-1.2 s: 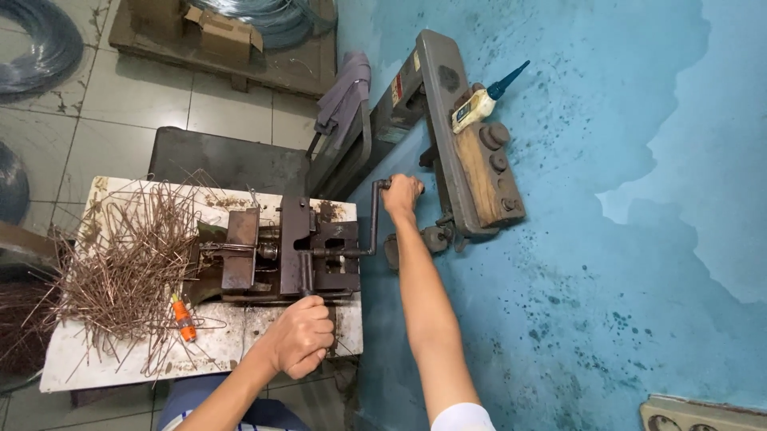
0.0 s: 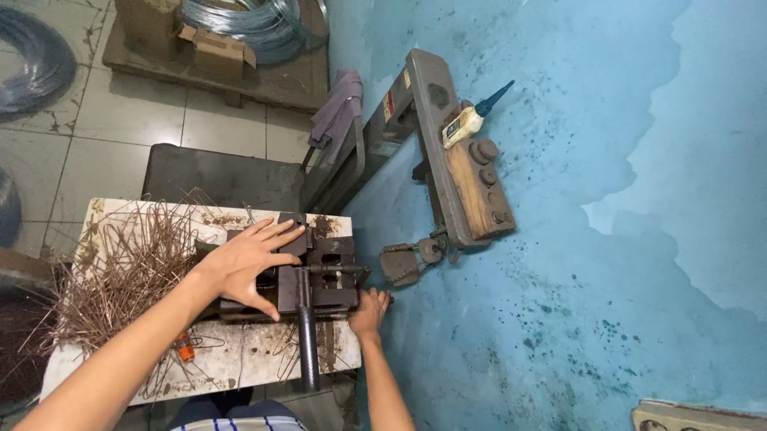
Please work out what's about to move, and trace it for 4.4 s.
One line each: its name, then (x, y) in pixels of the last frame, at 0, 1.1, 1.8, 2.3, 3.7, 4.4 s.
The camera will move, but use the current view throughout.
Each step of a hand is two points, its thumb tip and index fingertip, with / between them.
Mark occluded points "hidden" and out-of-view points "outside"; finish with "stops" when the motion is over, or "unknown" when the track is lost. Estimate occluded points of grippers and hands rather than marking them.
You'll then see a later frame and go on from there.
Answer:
hinged metal clamp lever with tube handle: (302, 295) (293, 146) stops
left hand: (280, 327)/(299, 266) (276, 166)/(275, 178) (268, 232)/(266, 224) (272, 228)/(254, 224) (206, 203)/(206, 216) (188, 280)/(172, 253)
right hand: (353, 311)/(359, 300) (379, 261)/(364, 261) (379, 259)/(370, 267) (382, 260)/(388, 268) (293, 266)/(293, 271) (282, 263)/(291, 260)

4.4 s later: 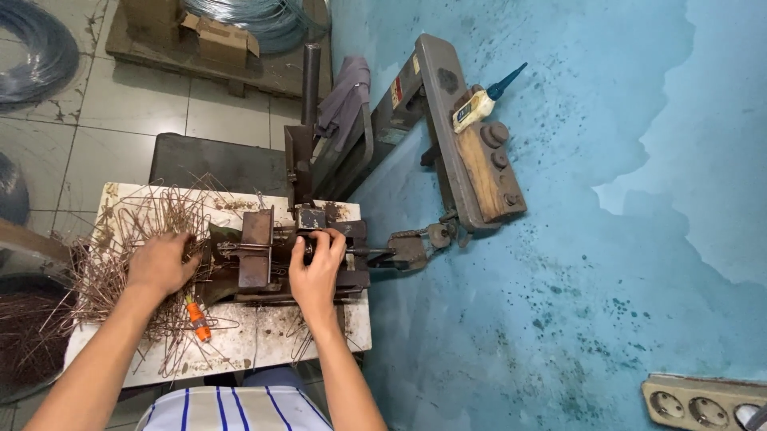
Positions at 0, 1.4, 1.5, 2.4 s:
left hand: (206, 259)/(189, 233) (154, 278)/(162, 251) (159, 285)/(158, 263) (151, 292)/(158, 295)

